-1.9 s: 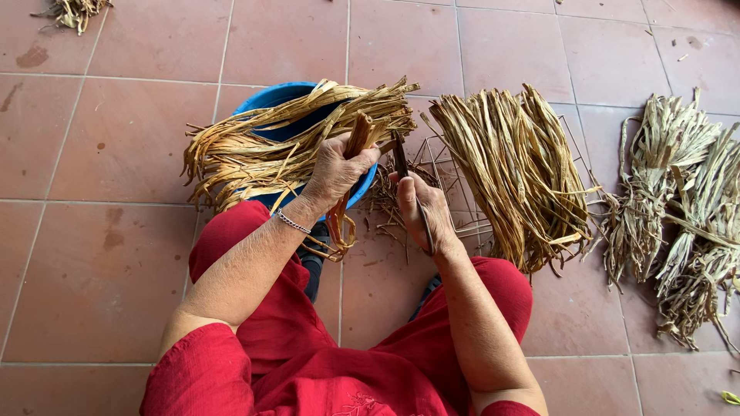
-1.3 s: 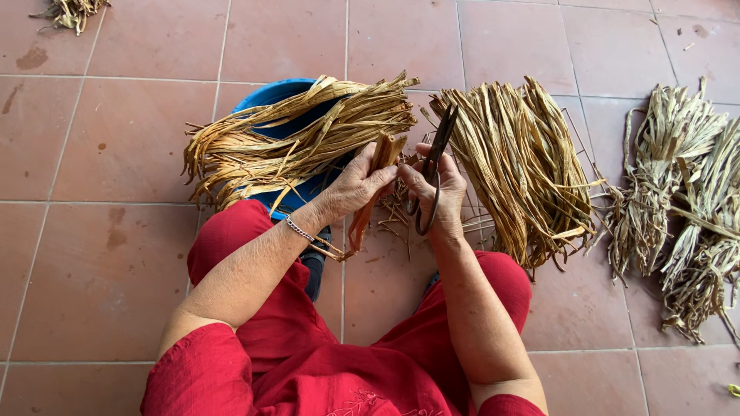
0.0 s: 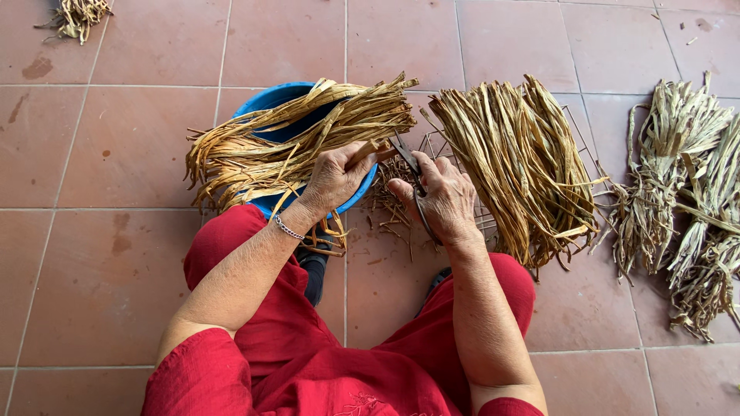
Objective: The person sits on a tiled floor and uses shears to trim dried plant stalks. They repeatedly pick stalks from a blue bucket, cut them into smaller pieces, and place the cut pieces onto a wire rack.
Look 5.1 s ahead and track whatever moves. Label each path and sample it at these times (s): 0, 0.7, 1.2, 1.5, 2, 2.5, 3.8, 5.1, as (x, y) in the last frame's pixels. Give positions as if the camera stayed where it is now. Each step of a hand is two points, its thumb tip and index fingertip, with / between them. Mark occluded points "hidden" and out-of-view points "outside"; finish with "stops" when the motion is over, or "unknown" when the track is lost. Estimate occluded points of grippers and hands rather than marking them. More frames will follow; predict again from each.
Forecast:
dark metal shears: (414, 173) (408, 176) (405, 171) (437, 153) (416, 166) (512, 149) (473, 172) (419, 164)
small bunch of dried stalks: (343, 173) (348, 175) (344, 174) (344, 175) (371, 188) (409, 174) (329, 144) (361, 189)
left hand: (375, 156)/(378, 141) (378, 159)/(384, 150) (378, 160)/(384, 153) (379, 163)/(383, 162) (385, 197)/(382, 126) (370, 208)/(368, 206) (350, 143)/(337, 135) (367, 198)/(368, 188)
right hand: (392, 183)/(416, 153) (396, 175)/(411, 178) (394, 174)/(407, 165) (433, 152)/(420, 172) (385, 175)/(391, 163) (495, 138)/(489, 146) (458, 153)/(456, 144) (402, 167)/(400, 161)

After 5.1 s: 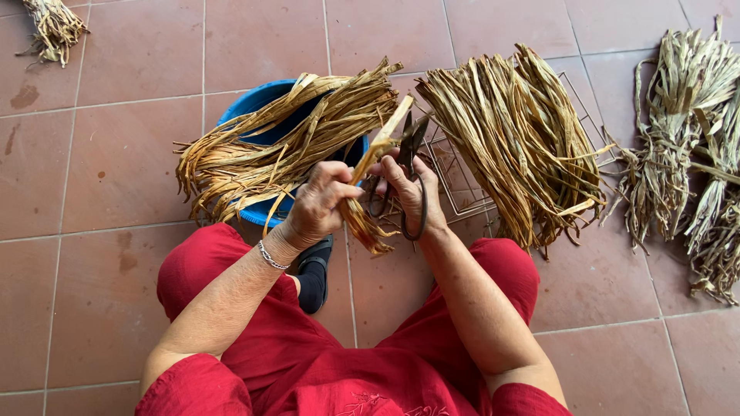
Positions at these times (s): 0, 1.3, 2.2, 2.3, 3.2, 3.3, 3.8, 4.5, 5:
dark metal shears: (406, 159) (401, 168) (369, 177) (386, 166) (359, 189) (363, 184) (372, 184) (420, 143) (413, 140)
small bunch of dried stalks: (350, 191) (341, 187) (310, 184) (305, 179) (270, 160) (269, 160) (261, 164) (267, 157) (262, 167)
left hand: (357, 199)/(356, 190) (352, 165)/(355, 166) (328, 165)/(325, 167) (322, 157)/(322, 163) (266, 138)/(294, 135) (264, 139)/(295, 139) (252, 145)/(285, 146) (276, 150)/(294, 149) (268, 171)/(283, 162)
right hand: (388, 164)/(387, 158) (374, 175)/(378, 174) (371, 180)/(364, 196) (386, 171)/(372, 189) (379, 172)/(339, 194) (384, 168)/(343, 190) (391, 163)/(360, 189) (438, 134)/(398, 149) (423, 141)/(392, 148)

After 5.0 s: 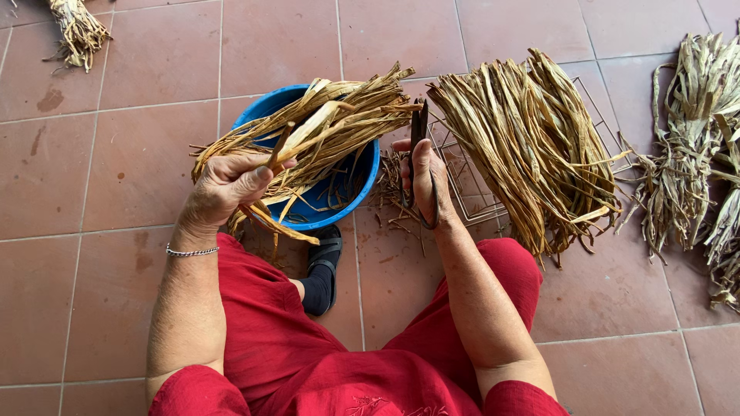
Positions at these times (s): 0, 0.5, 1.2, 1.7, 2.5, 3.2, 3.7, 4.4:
dark metal shears: (417, 141) (410, 145) (379, 169) (399, 170) (421, 249) (439, 262) (425, 255) (398, 223)
small bunch of dried stalks: (264, 168) (254, 171) (242, 168) (243, 153) outside (538, 145) (517, 135) hidden
left hand: (269, 171)/(285, 163) (251, 176)/(274, 173) (235, 165)/(264, 162) (237, 151)/(265, 145) outside (568, 179)/(569, 178) (518, 159)/(533, 138) (334, 99)/(316, 80)
right hand: (428, 143)/(397, 150) (418, 144)/(391, 162) (403, 150)/(358, 181) (419, 145)/(384, 177) (402, 249)/(429, 250) (440, 267)/(448, 267) (415, 269)/(436, 258) (394, 237)/(409, 221)

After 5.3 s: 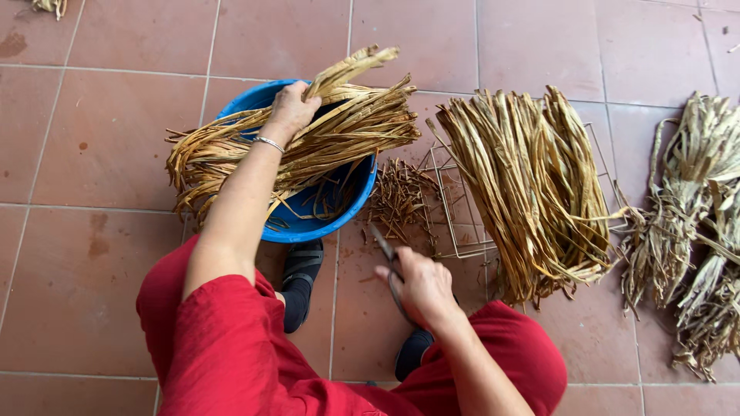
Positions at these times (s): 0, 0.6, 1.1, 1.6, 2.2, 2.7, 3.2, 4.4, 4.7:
dark metal shears: (392, 263) (467, 213) (460, 216) (448, 223) (452, 209) (452, 211) (458, 202) (415, 213) (424, 213)
small bunch of long dried stalks: (303, 97) (416, 195) (423, 215) (407, 219) (403, 214) (405, 223) (393, 222) stops
left hand: (325, 90)/(317, 86) (396, 224)/(397, 213) (404, 232)/(408, 206) (407, 224)/(409, 207) (399, 207)/(398, 194) (411, 222)/(407, 204) (401, 209)/(403, 204) (390, 193)/(403, 191) (384, 181)/(406, 170)
right hand: (379, 271)/(400, 265) (460, 198)/(455, 181) (441, 196)/(447, 194) (424, 206)/(432, 198) (425, 206)/(439, 197) (428, 207)/(442, 194) (439, 199)/(449, 187) (390, 222)/(398, 207) (395, 221)/(403, 204)

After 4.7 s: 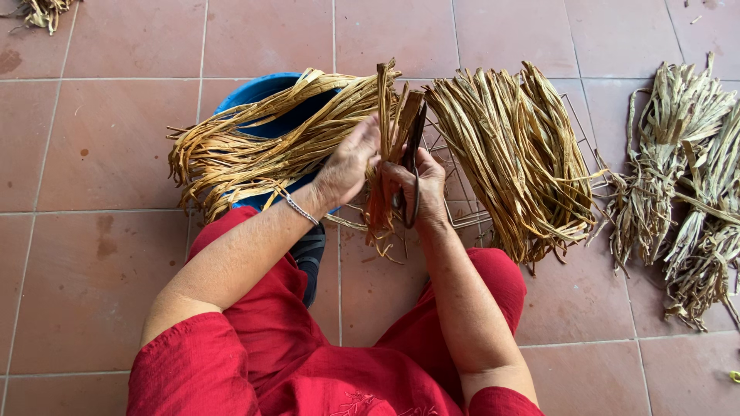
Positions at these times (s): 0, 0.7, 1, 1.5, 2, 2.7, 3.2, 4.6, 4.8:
dark metal shears: (412, 156) (378, 175) (383, 173) (435, 164) (426, 173) (359, 243) (364, 252) (430, 151) (429, 151)
small bunch of long dried stalks: (385, 162) (362, 173) (358, 168) (405, 162) (395, 173) (333, 139) (325, 119) (357, 140) (360, 140)
left hand: (374, 126)/(393, 118) (361, 95)/(361, 95) (337, 82)/(343, 83) (389, 152)/(386, 129) (354, 122)/(372, 139) (328, 73)/(333, 86) (339, 83)/(339, 82) (383, 151)/(382, 141) (379, 138)/(378, 131)
right hand: (386, 165)/(392, 151) (360, 185)/(363, 171) (360, 179)/(367, 162) (413, 150)/(423, 138) (401, 177)/(403, 156) (359, 252)/(354, 238) (369, 271)/(355, 246) (426, 154)/(414, 158) (427, 155)/(411, 166)

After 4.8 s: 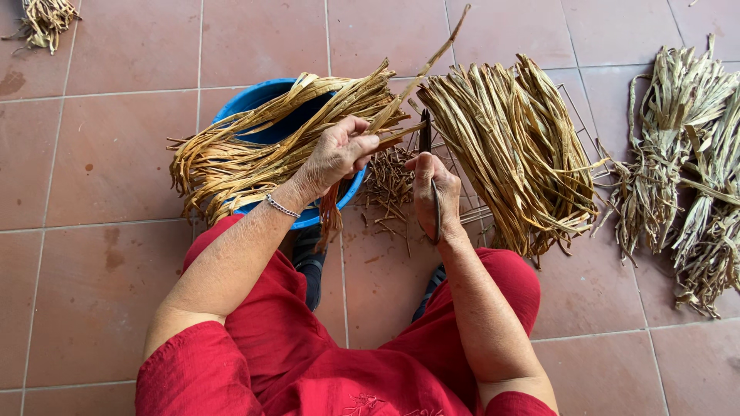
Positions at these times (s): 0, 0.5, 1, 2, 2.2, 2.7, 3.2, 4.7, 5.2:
dark metal shears: (425, 153) (428, 154) (417, 163) (433, 155) (420, 157) (396, 173) (457, 140) (423, 267) (424, 301)
small bunch of long dried stalks: (356, 144) (352, 143) (350, 143) (345, 140) (337, 134) (353, 149) (360, 157) hidden (568, 171)
left hand: (375, 142)/(374, 135) (368, 138)/(371, 136) (365, 133)/(362, 127) (363, 127)/(364, 124) (352, 116)/(361, 115) (370, 140)/(373, 149) (370, 165)/(367, 176) unknown
right hand: (423, 157)/(408, 167) (437, 156)/(408, 163) (415, 170)/(401, 165) (442, 155)/(412, 166) (436, 159)/(400, 175) (410, 167)/(381, 186) (471, 143)/(433, 144) (409, 286)/(433, 274) (427, 294)/(432, 296)

